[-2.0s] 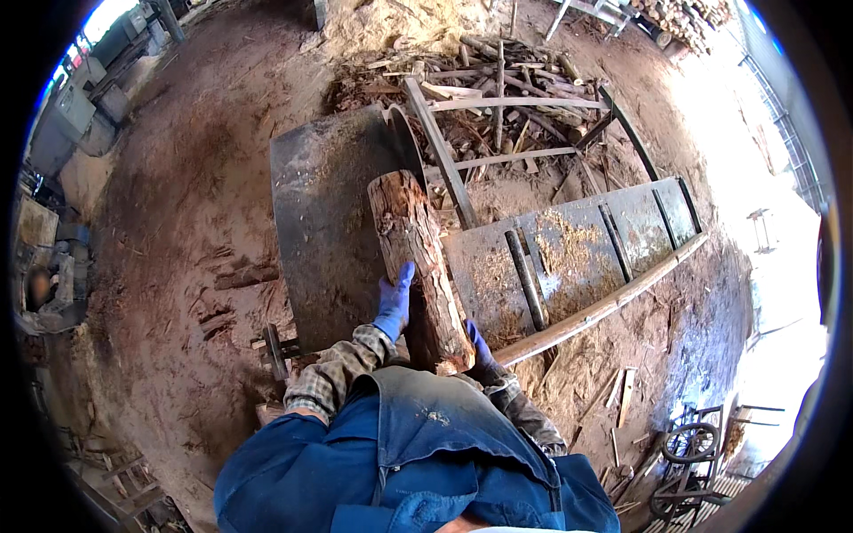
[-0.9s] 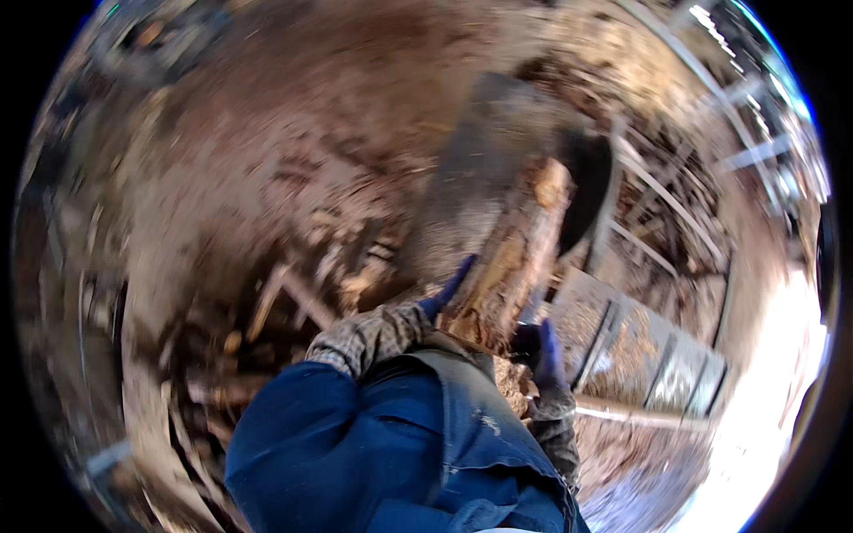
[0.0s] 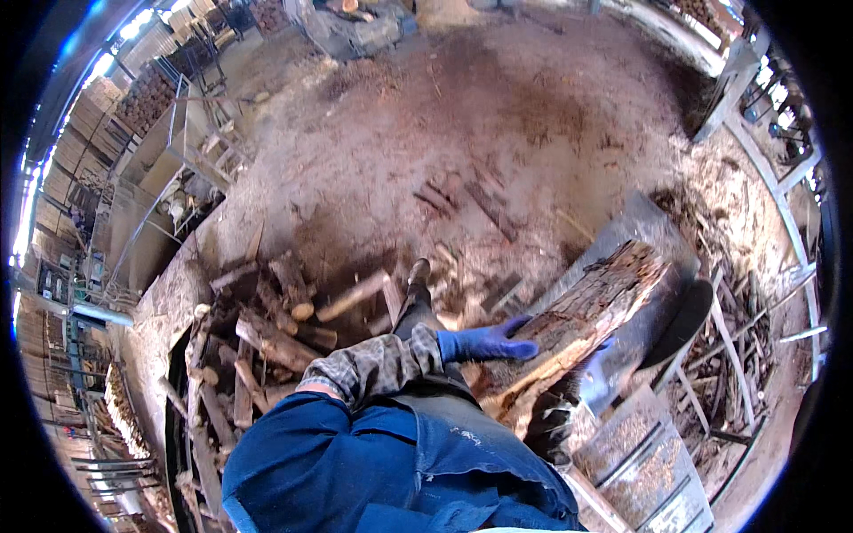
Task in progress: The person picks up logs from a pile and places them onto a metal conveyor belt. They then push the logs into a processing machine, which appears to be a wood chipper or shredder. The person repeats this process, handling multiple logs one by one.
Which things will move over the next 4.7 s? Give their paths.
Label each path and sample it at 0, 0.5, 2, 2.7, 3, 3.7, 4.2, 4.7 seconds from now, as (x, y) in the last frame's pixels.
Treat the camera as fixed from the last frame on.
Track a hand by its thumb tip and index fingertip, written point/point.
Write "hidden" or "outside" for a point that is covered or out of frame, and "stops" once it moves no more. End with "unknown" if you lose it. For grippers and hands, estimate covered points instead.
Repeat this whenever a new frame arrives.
thick reddish log with peeling bark: (573, 326) (406, 85) outside (340, 2) (340, 2) (340, 2) hidden hidden
left hand: (533, 349)/(528, 319) (422, 126)/(453, 131) (372, 18)/(364, 16) (345, 97)/(344, 106) (368, 117)/(375, 124) (362, 179)/(369, 185) (338, 215)/(346, 215) (310, 261)/(317, 260)
right hand: (603, 344)/(593, 328) (477, 136)/(487, 132) (392, 8)/(390, 17) (387, 56)/(389, 64) (369, 82)/(375, 85) (323, 144)/(329, 146) (285, 212)/(290, 210) (267, 251)/(274, 247)

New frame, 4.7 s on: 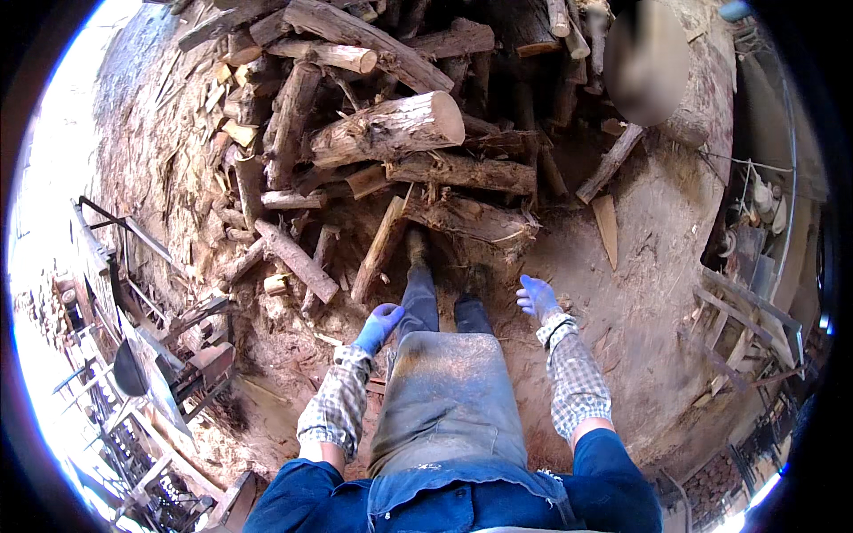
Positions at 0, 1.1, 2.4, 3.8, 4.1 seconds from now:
thick pinkish log with a knot: (389, 129) (344, 199) (139, 364) (144, 345) (164, 411)
left hand: (402, 307)/(403, 307) (331, 216)/(349, 214) (137, 398)/(148, 372) (170, 384)/(173, 370) (158, 417)/(163, 406)
right hand: (522, 273)/(521, 280) (365, 193)/(366, 205) (123, 359)/(137, 356) (102, 325)/(103, 313) (103, 353)/(114, 351)

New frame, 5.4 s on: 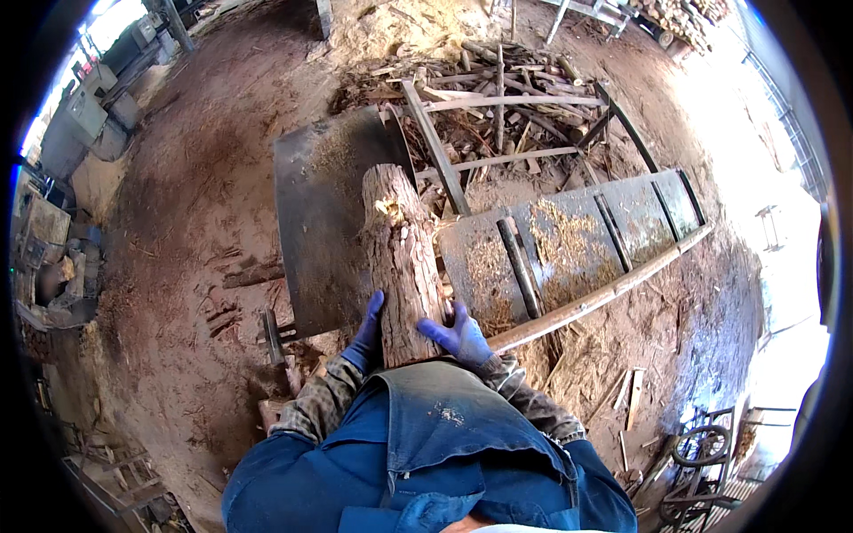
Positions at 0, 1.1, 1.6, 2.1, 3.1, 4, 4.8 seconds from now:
thick pinkish log with a knot: (403, 266) (393, 248) (396, 245) (393, 232) (397, 267) (392, 233) (401, 257)
left hand: (379, 295)/(412, 298) (383, 286)/(378, 288) (380, 277)/(385, 281) (379, 261)/(396, 265) (393, 313)/(377, 306) (383, 272)/(387, 271) (400, 319)/(379, 302)
right hand: (423, 326)/(440, 305) (419, 311)/(435, 300) (420, 301)/(438, 288) (416, 286)/(435, 274) (444, 309)/(417, 311) (442, 278)/(417, 286) (441, 311)/(414, 319)

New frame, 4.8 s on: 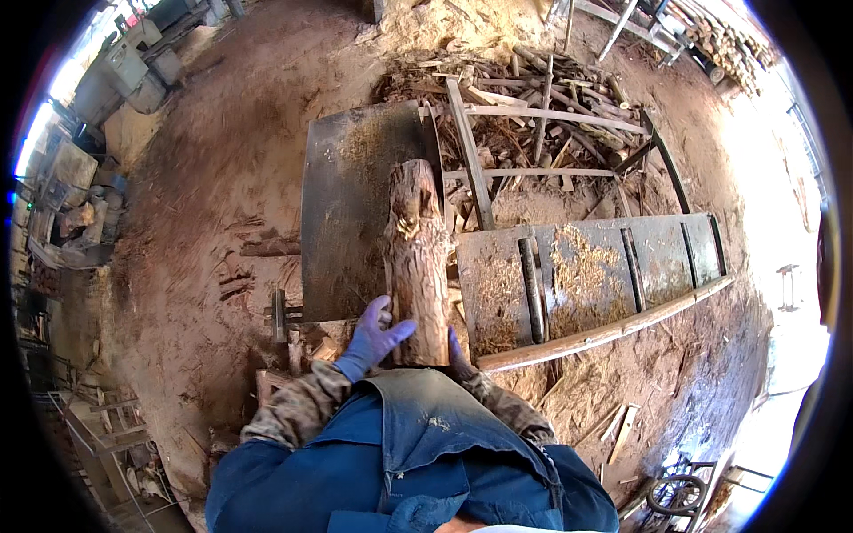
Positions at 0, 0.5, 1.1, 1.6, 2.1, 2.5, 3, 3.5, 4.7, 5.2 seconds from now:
thick pinkish log with a knot: (417, 263) (424, 252) (424, 227) (410, 267) (417, 257) (419, 246) (410, 227) (405, 322) (169, 362) (169, 362)
left hand: (406, 326)/(388, 304) (413, 295)/(407, 290) (417, 258)/(409, 256) (396, 312)/(380, 299) (393, 299)/(393, 293) (409, 280)/(401, 277) (374, 257)/(404, 260) (353, 376)/(371, 370) (462, 491)/(470, 494) (387, 499)/(397, 500)

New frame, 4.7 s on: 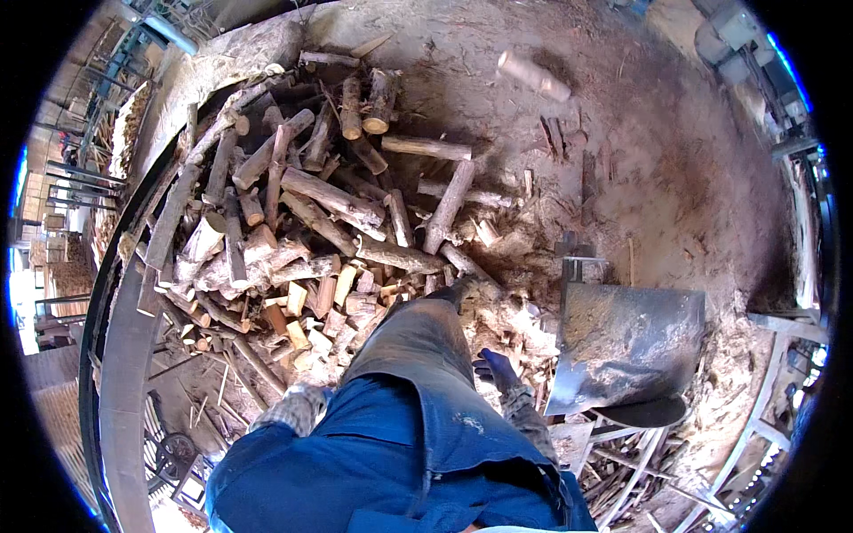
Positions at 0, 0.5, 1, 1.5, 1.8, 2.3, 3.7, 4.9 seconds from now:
rough log with splintered branch stubs: (381, 100) (381, 100) (381, 100) (381, 100) (381, 100) (382, 101) (450, 139) (551, 363)
left hand: (337, 372)/(330, 376) (342, 300)/(337, 305) (363, 260)/(364, 262) (380, 159)/(375, 158) (381, 124)/(383, 113) (386, 107)/(371, 108) (488, 90)/(471, 98) (569, 351)/(548, 346)
right hand: (485, 347)/(479, 353) (504, 318)/(499, 324) (567, 241)/(583, 231) (573, 260)/(589, 255) (587, 272)/(603, 268) (599, 295)/(612, 290) (463, 189)/(460, 173) (500, 384)/(502, 362)

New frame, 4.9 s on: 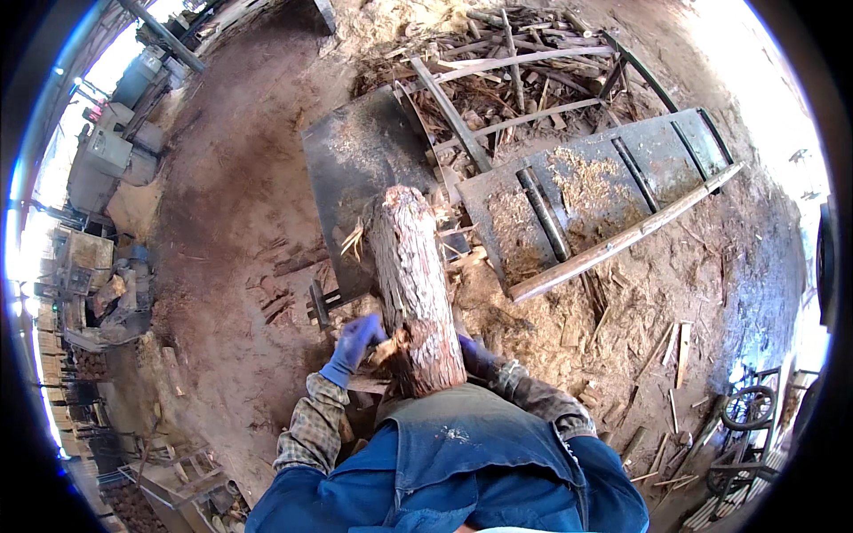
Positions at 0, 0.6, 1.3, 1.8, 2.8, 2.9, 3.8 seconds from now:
rough log with splintered branch stubs: (414, 290) (434, 280) (443, 254) (437, 238) (435, 271) (438, 264) (427, 210)
left hand: (372, 316)/(381, 333) (391, 283)/(419, 287) (403, 263)/(435, 274) (401, 252)/(432, 268) (406, 284)/(413, 289) (412, 276)/(415, 284) (407, 245)/(422, 243)
right hand: (454, 330)/(438, 333) (475, 301)/(458, 313) (486, 271)/(471, 278) (482, 249)/(466, 257) (483, 286)/(465, 289) (485, 282)/(468, 284) (481, 225)/(474, 221)

